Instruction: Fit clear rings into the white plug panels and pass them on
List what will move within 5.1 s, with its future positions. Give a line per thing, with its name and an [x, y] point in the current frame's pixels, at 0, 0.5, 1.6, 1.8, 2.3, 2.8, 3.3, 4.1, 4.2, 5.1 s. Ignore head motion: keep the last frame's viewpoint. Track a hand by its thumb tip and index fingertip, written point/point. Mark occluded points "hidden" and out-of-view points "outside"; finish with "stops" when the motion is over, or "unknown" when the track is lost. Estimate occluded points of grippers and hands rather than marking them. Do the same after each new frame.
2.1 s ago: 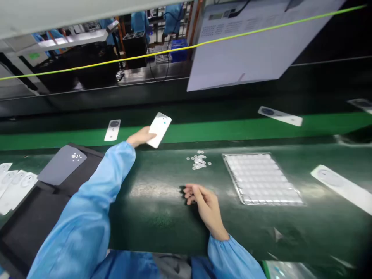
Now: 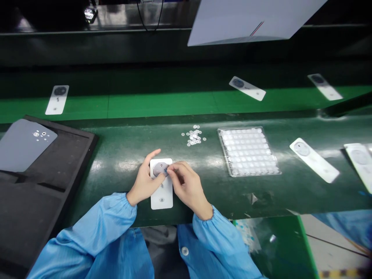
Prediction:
white panel with round camera plate: [161, 184] [163, 183] [161, 179] [156, 174] [155, 178] [158, 182] [158, 187] [160, 179] stops
small clear ring: hidden hidden [195, 140] [184, 155] [168, 164] [170, 168] [170, 169] [172, 171] [170, 168] [167, 167]
left hand: [168, 175]/[161, 151] [165, 170]/[154, 148] [164, 167]/[153, 147] [159, 165]/[163, 158] [166, 167]/[169, 168] [168, 167]/[171, 171] [171, 169]/[171, 173] [171, 176]/[166, 166] [169, 176]/[164, 165] [168, 173]/[153, 146]
right hand: [170, 170]/[167, 173] [282, 216]/[277, 220] [194, 140]/[194, 144] [184, 153]/[183, 158] [170, 167]/[168, 168] [179, 170]/[167, 170] [175, 173]/[167, 172] [173, 171]/[174, 175] [171, 170]/[173, 175] [168, 169]/[172, 173]

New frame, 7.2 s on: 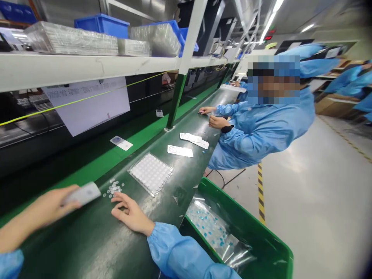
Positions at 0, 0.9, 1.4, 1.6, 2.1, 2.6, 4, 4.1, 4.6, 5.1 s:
white panel with round camera plate: [80, 196] [89, 273] [93, 270] [92, 270] [91, 271] [92, 272] [95, 271] [95, 272] [97, 267] [103, 270]
small clear ring: hidden hidden hidden hidden hidden hidden hidden [114, 204] [116, 223] [118, 250]
left hand: [80, 199]/[80, 195] [95, 249]/[101, 246] [93, 256]/[103, 259] [92, 258]/[102, 256] [91, 257]/[103, 260] [95, 254]/[103, 267] [92, 248]/[105, 242] [92, 249]/[105, 242] [90, 246]/[98, 233] [108, 254]/[112, 240]
right hand: [108, 214]/[110, 196] [102, 249]/[104, 229] [95, 250]/[94, 254] [94, 253]/[93, 254] [91, 256]/[93, 256] [103, 249]/[95, 249] [129, 209]/[126, 210] [114, 207]/[113, 208] outside [115, 253]/[124, 256]

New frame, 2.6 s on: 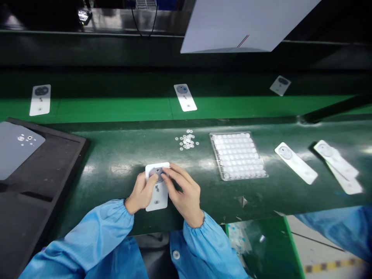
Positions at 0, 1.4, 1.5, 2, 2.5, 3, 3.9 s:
white panel with round camera plate: [157, 186] [158, 187] [157, 187] [157, 185] [163, 191] stops
small clear ring: hidden hidden [184, 149] [182, 166] [180, 189] [175, 186] [169, 177]
left hand: [158, 174]/[157, 186] [160, 170]/[166, 172] [159, 170]/[165, 171] [158, 166]/[160, 160] [169, 183]/[174, 176] [174, 189]/[177, 184] [170, 188]/[151, 153]
right hand: [167, 177]/[162, 172] [199, 165]/[192, 163] [185, 152]/[178, 151] [187, 235]/[179, 224] [180, 190]/[181, 196] [175, 185]/[175, 191] [170, 178]/[172, 184]

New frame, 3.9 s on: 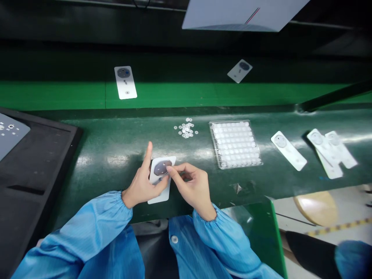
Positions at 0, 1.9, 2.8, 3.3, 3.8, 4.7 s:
white panel with round camera plate: [161, 179] [55, 85] stops
white panel with round camera plate: [126, 82] [118, 91] [147, 167] [157, 146] [156, 171] [155, 173]
left hand: [168, 177]/[148, 142] [134, 104]/[126, 92] [157, 154]/[152, 151] unknown
right hand: [169, 168]/[170, 174] [173, 163]/[162, 158] [152, 179]/[154, 188] [162, 154]/[153, 147] [161, 157]/[159, 155] unknown

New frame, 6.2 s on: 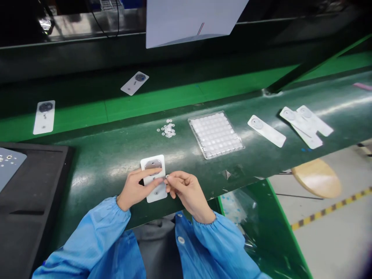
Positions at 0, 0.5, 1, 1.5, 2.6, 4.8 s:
white panel with round camera plate: [154, 178] [150, 177] [150, 177] [148, 177] [174, 24] [174, 24]
white panel with round camera plate: [135, 83] [135, 83] [135, 83] [135, 83] [92, 78] [148, 170]
small clear ring: [166, 180] [161, 178] [161, 169] [157, 169] hidden hidden
left hand: [159, 177]/[161, 170] [159, 180]/[164, 175] [159, 179]/[155, 159] [159, 179]/[146, 153] [102, 81]/[96, 88] unknown
right hand: [169, 178]/[167, 182] [163, 175]/[162, 183] [162, 170]/[162, 174] [158, 169]/[163, 177] [152, 109]/[154, 105] [144, 160]/[141, 156]

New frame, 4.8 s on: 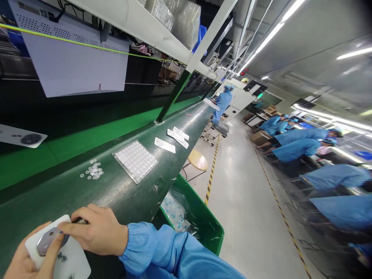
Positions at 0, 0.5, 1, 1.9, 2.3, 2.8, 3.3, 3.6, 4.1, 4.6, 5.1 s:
white panel with round camera plate: [59, 254] [51, 270] outside outside outside outside outside outside [42, 276] [38, 275] outside
small clear ring: hidden hidden hidden hidden hidden hidden hidden hidden hidden [99, 176] [74, 236]
right hand: [65, 231]/[60, 227] [73, 234]/[61, 235] [78, 234]/[65, 235] [75, 243]/[66, 251] [78, 238]/[72, 246] [83, 234]/[73, 241] [78, 232]/[78, 237] [165, 199]/[168, 202] [132, 195]/[131, 193] [99, 177]/[101, 180] [71, 237]/[78, 241]

